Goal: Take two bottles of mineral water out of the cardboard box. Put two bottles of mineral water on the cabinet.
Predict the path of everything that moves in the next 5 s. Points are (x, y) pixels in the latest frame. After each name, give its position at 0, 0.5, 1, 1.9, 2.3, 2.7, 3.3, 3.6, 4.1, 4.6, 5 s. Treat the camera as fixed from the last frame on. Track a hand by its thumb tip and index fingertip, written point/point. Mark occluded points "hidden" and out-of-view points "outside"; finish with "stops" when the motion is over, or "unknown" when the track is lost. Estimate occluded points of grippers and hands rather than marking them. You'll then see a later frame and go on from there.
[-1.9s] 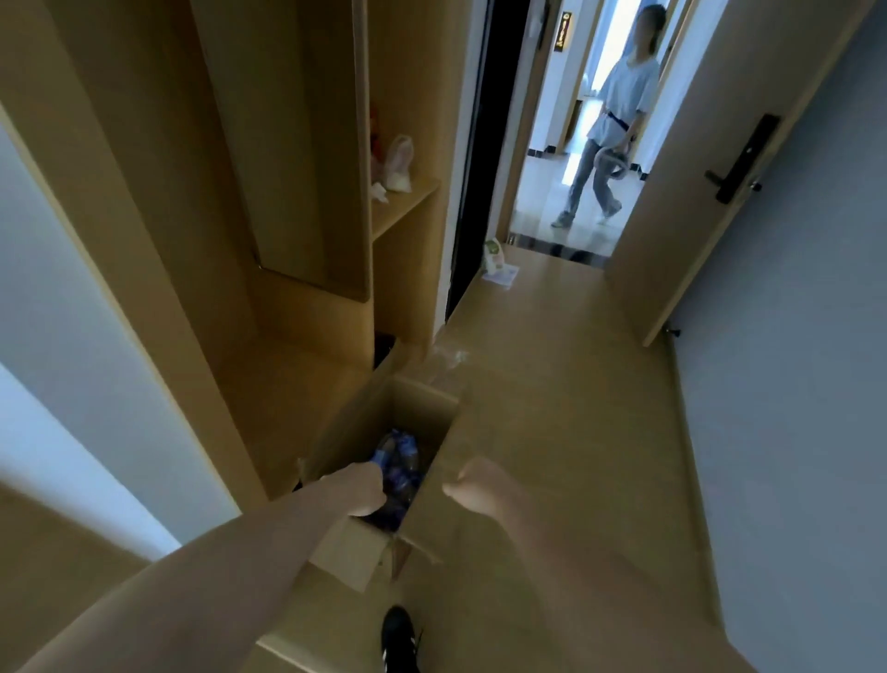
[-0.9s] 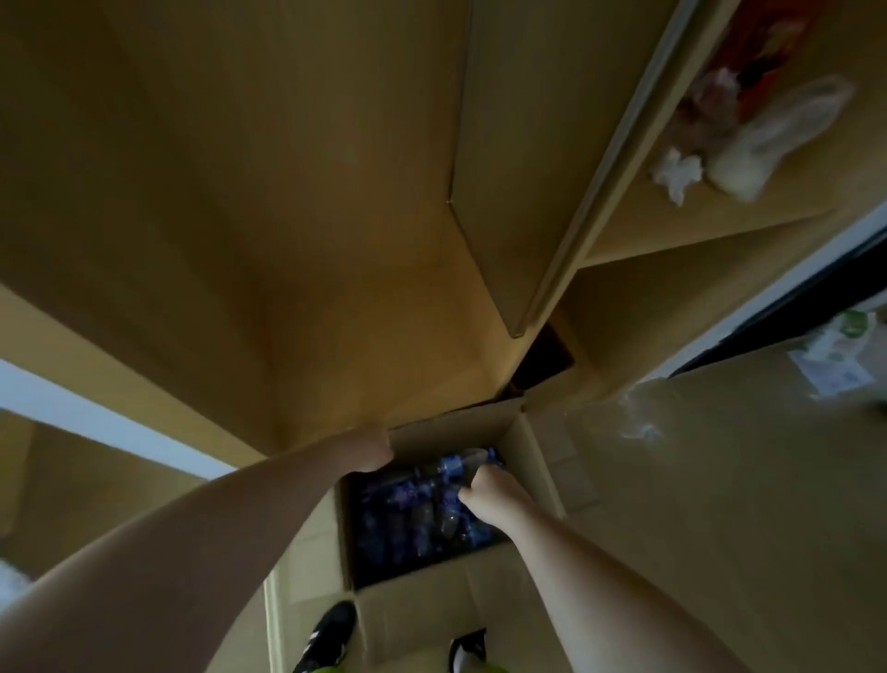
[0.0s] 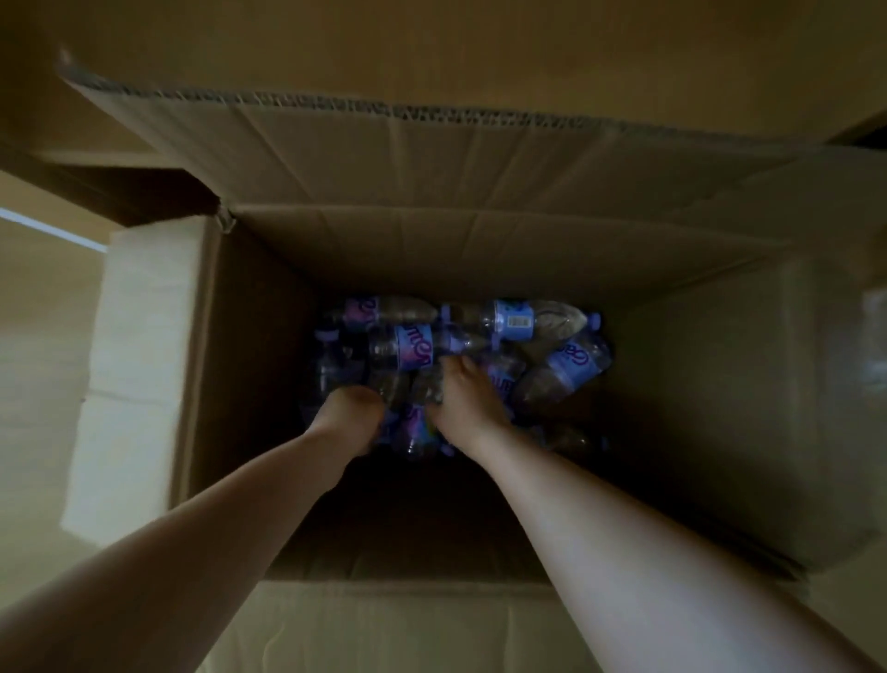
clear water bottle with blue cap: (421, 346) (420, 348) (433, 420) (442, 427) (446, 406) (435, 413) (408, 413) (395, 414) (368, 416) (189, 507) hidden
clear water bottle with blue cap: (565, 369) (565, 369) (565, 369) (565, 369) (559, 379) (557, 381) (463, 394) (454, 408) (453, 408) (424, 447) hidden
left hand: (377, 404)/(378, 402) (381, 406)/(392, 408) (449, 475)/(436, 402) (461, 448)/(456, 420) (478, 430)/(447, 387) (462, 437)/(434, 395) (431, 430)/(414, 401) (421, 428)/(405, 404) (398, 431)/(383, 403) (281, 564)/(271, 432) unknown
right hand: (427, 400)/(437, 358) (434, 369)/(428, 319) (441, 432)/(406, 378) (486, 353)/(468, 380) (567, 380)/(554, 350) (556, 390)/(533, 354) (445, 423)/(488, 400) (427, 426)/(466, 402) (428, 392)/(449, 389) (367, 450)/(391, 425) unknown

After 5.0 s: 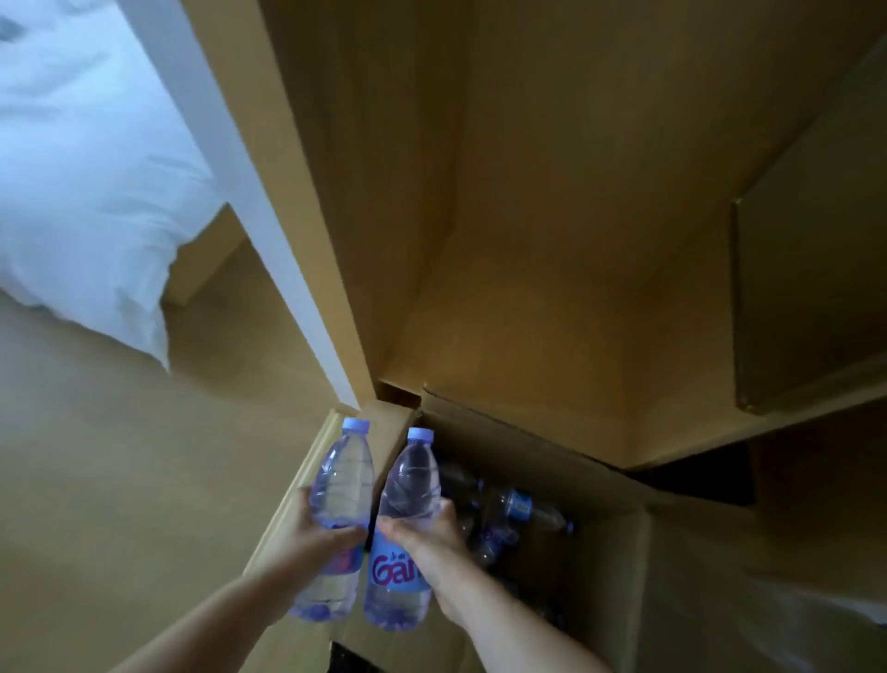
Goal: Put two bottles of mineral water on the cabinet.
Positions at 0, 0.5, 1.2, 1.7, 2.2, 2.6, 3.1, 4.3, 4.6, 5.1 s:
clear water bottle with blue cap: (337, 522) outside outside outside outside outside outside outside outside outside
clear water bottle with blue cap: (405, 530) outside outside outside outside outside outside outside outside outside
left hand: (372, 538)/(340, 507) outside outside outside outside outside outside outside outside outside
right hand: (373, 526)/(407, 508) outside/(19, 544) outside outside outside outside outside outside outside outside

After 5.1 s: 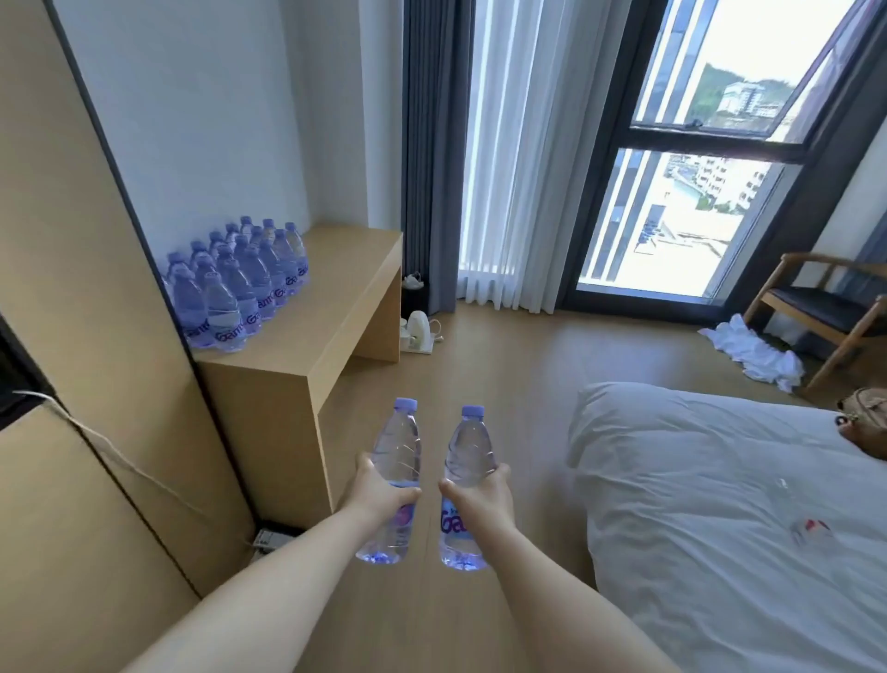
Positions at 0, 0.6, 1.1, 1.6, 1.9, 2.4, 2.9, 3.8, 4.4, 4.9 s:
clear water bottle with blue cap: (392, 482) (416, 325) (377, 268) (351, 250) (342, 244) (323, 235) (320, 229) (295, 228) (266, 234) (266, 238)
clear water bottle with blue cap: (467, 488) (464, 320) (418, 264) (378, 238) (359, 234) (336, 221) (327, 228) (302, 230) (277, 228) (278, 229)
left hand: (424, 486)/(374, 456) (431, 330)/(402, 323) (389, 270)/(367, 269) (361, 253)/(338, 251) (350, 243)/(325, 249) (335, 243)/(319, 239) (323, 231)/(308, 230) (294, 230)/(294, 232) (269, 236)/(262, 243) (271, 238)/(257, 252)
right hand: (441, 481)/(479, 472) (451, 324)/(469, 318) (408, 268)/(422, 265) (371, 244)/(375, 241) (358, 241)/(351, 239) (338, 231)/(339, 230) (329, 233)/(318, 233) (303, 238)/(300, 237) (279, 235)/(273, 234) (289, 243)/(289, 246)

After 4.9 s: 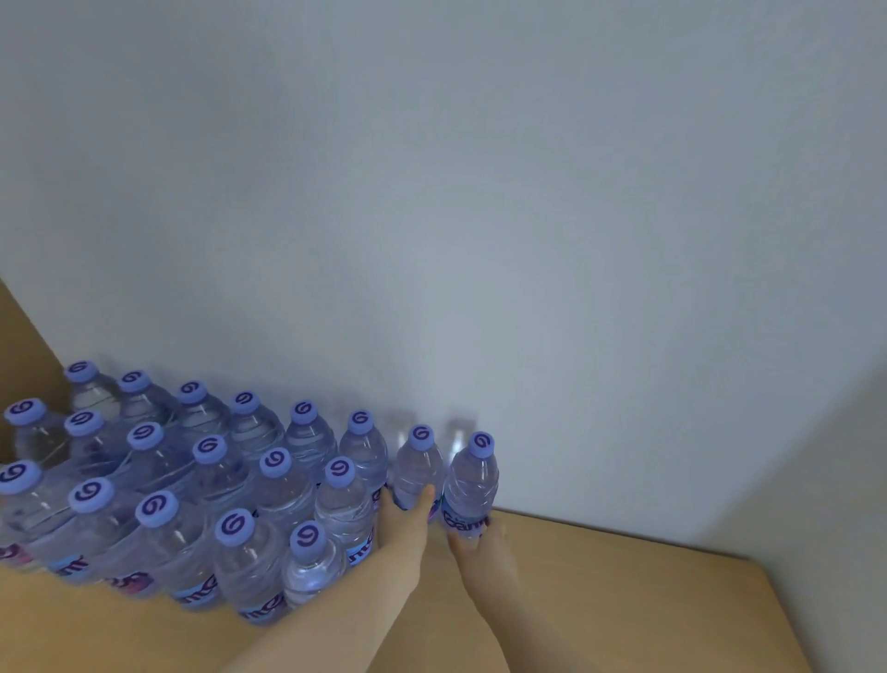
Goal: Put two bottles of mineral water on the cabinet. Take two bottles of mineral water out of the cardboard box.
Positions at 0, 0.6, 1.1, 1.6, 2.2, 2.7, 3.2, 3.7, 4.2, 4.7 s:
left hand: (429, 485)/(392, 473) (345, 671)/(351, 640) outside unknown
right hand: (447, 530)/(468, 529) outside/(380, 668) outside outside outside outside outside outside unknown

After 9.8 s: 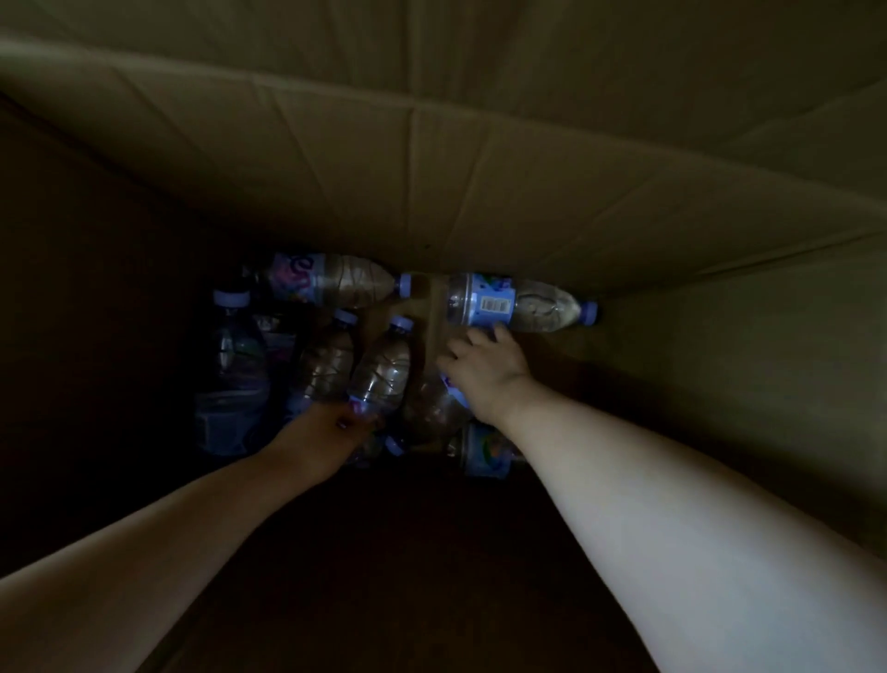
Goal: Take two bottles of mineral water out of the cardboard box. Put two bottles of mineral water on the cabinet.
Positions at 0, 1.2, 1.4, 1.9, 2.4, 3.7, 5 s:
clear water bottle with blue cap: (449, 390) (265, 363) (260, 352) (267, 358) (44, 498) hidden hidden
clear water bottle with blue cap: (377, 383) (377, 383) (378, 385) (386, 390) (335, 437) hidden hidden
left hand: (372, 422)/(377, 437) (326, 356)/(278, 330) (298, 355)/(271, 321) (305, 366)/(257, 328) (25, 571)/(194, 422) unknown
right hand: (461, 392)/(430, 349) (346, 414)/(349, 408) (347, 386)/(375, 382) (332, 393)/(399, 391) (315, 453)/(319, 424) unknown

